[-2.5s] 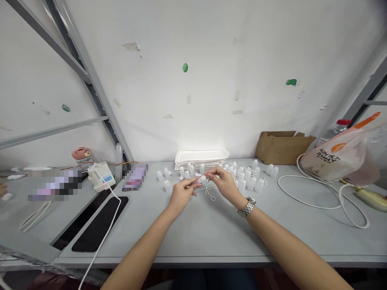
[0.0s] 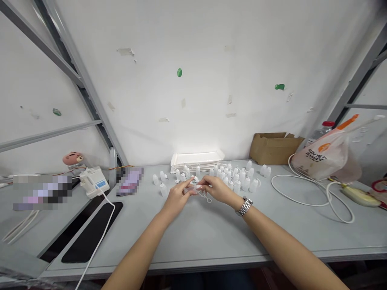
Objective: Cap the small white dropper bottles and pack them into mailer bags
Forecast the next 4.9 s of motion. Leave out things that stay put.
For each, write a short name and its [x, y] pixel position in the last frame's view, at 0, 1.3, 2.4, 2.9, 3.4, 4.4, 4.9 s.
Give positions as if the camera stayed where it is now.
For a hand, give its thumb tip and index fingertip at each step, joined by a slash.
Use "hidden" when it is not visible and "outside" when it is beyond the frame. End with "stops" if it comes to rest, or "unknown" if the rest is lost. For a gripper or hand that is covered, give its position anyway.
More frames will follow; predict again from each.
left hand: [193, 190]/[195, 177] [194, 189]/[194, 177] [196, 182]/[193, 180] [198, 183]/[195, 180] [200, 187]/[197, 181] stops
right hand: [200, 185]/[200, 189] [199, 182]/[199, 186] [201, 176]/[200, 178] [204, 173]/[203, 172] [204, 174]/[203, 175] stops

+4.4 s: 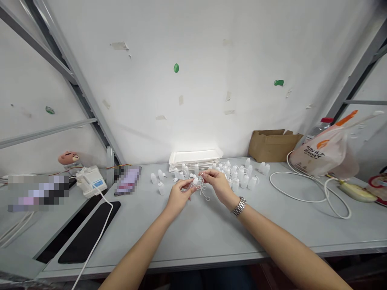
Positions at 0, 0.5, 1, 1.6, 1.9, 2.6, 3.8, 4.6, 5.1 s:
small white dropper bottle: [196, 181] [196, 181] [196, 183] [198, 184] [201, 175] [257, 169] [252, 173] hidden hidden
left hand: [199, 186]/[197, 180] [198, 187]/[196, 181] [197, 187]/[197, 182] [200, 189]/[200, 184] [194, 184]/[194, 176] [193, 188]/[196, 183] [191, 187]/[195, 183] [190, 187]/[192, 176] [189, 183]/[188, 178]
right hand: [201, 174]/[200, 175] [201, 174]/[200, 175] [199, 175]/[200, 178] [199, 175]/[199, 178] [210, 164]/[209, 167] [259, 159]/[259, 163] [251, 167]/[250, 168] [192, 185]/[187, 184] [205, 198]/[206, 194]

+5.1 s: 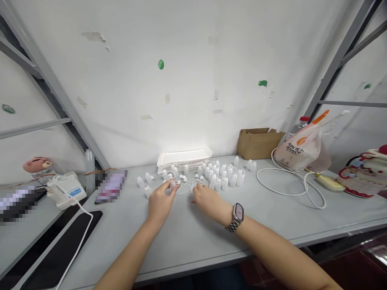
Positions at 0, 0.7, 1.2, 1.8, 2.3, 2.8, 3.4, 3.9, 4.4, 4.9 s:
small white dropper bottle: [174, 184] [177, 185] [184, 189] stops
left hand: [177, 185]/[176, 180] [179, 186]/[181, 178] [186, 191]/[180, 174] [187, 191]/[179, 173] [187, 189]/[178, 173] [188, 192]/[179, 173] [188, 192]/[180, 172] [186, 192]/[180, 174] [186, 192]/[183, 177] [185, 191]/[185, 179]
right hand: [195, 199]/[196, 195] [190, 187]/[194, 182] [186, 184]/[187, 183] [186, 183]/[185, 186] [185, 185]/[183, 185] [186, 184]/[184, 186] [188, 183]/[184, 184] [183, 188]/[185, 188] [185, 184]/[183, 184] [185, 185]/[184, 187]

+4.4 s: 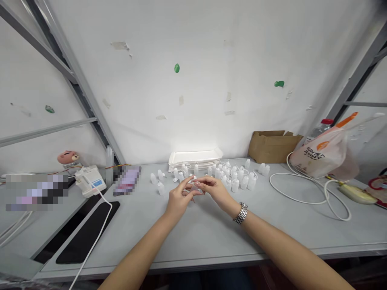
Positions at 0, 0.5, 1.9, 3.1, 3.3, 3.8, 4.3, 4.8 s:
small white dropper bottle: [195, 185] [196, 185] [175, 173] [190, 180] [190, 180] [191, 182] [194, 186] [187, 180]
left hand: [197, 190]/[194, 176] [196, 189]/[196, 178] [178, 174]/[176, 171] [194, 184]/[189, 175] [193, 185]/[188, 176] [193, 188]/[192, 177] [192, 190]/[194, 177] [191, 183]/[188, 176]
right hand: [197, 183]/[194, 182] [197, 183]/[195, 185] [200, 174]/[196, 174] [194, 179]/[193, 178] [193, 179]/[193, 179] [195, 179]/[200, 187] [196, 185]/[203, 191] [200, 169]/[200, 179]

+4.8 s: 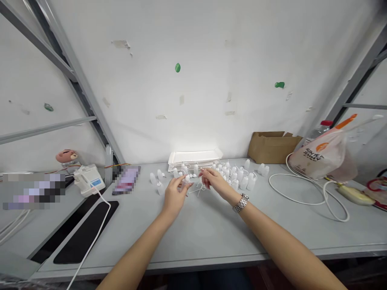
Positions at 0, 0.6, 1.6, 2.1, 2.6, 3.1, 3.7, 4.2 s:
small white dropper bottle: [187, 180] [191, 183] [193, 185] [194, 185] [194, 185] [193, 183] [194, 184] [196, 178]
left hand: [191, 183]/[188, 176] [197, 185]/[193, 182] [193, 187]/[194, 180] [194, 188]/[194, 180] [194, 188]/[194, 180] [193, 186]/[192, 179] [194, 187]/[189, 174] [191, 190]/[192, 188]
right hand: [200, 169]/[200, 179] [196, 178]/[195, 180] [198, 177]/[199, 182] [199, 178]/[199, 183] [199, 181]/[199, 187] [198, 179]/[196, 181] [197, 176]/[195, 179] [200, 173]/[197, 174]

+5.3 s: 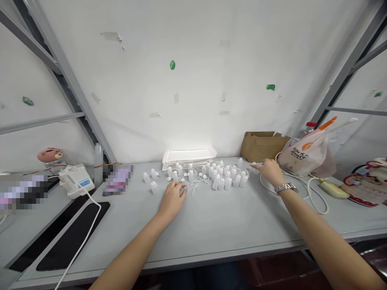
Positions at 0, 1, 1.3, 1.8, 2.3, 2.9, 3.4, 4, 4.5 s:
small white dropper bottle: hidden [189, 183] [180, 179] [180, 179] [184, 180] [191, 184] stops
left hand: [185, 188]/[187, 187] [188, 189]/[189, 178] [183, 183]/[181, 175] [184, 181]/[182, 176] [188, 183]/[187, 180] [192, 188]/[192, 184] [192, 189]/[193, 186] [192, 189]/[192, 184] [194, 189]/[195, 185]
right hand: [251, 164]/[260, 163] [188, 183]/[189, 183] [197, 186]/[196, 184] [197, 186]/[198, 188] [199, 175]/[201, 178] [196, 178]/[198, 180] [195, 181]/[198, 179] [195, 179]/[191, 181] [195, 180]/[191, 180]

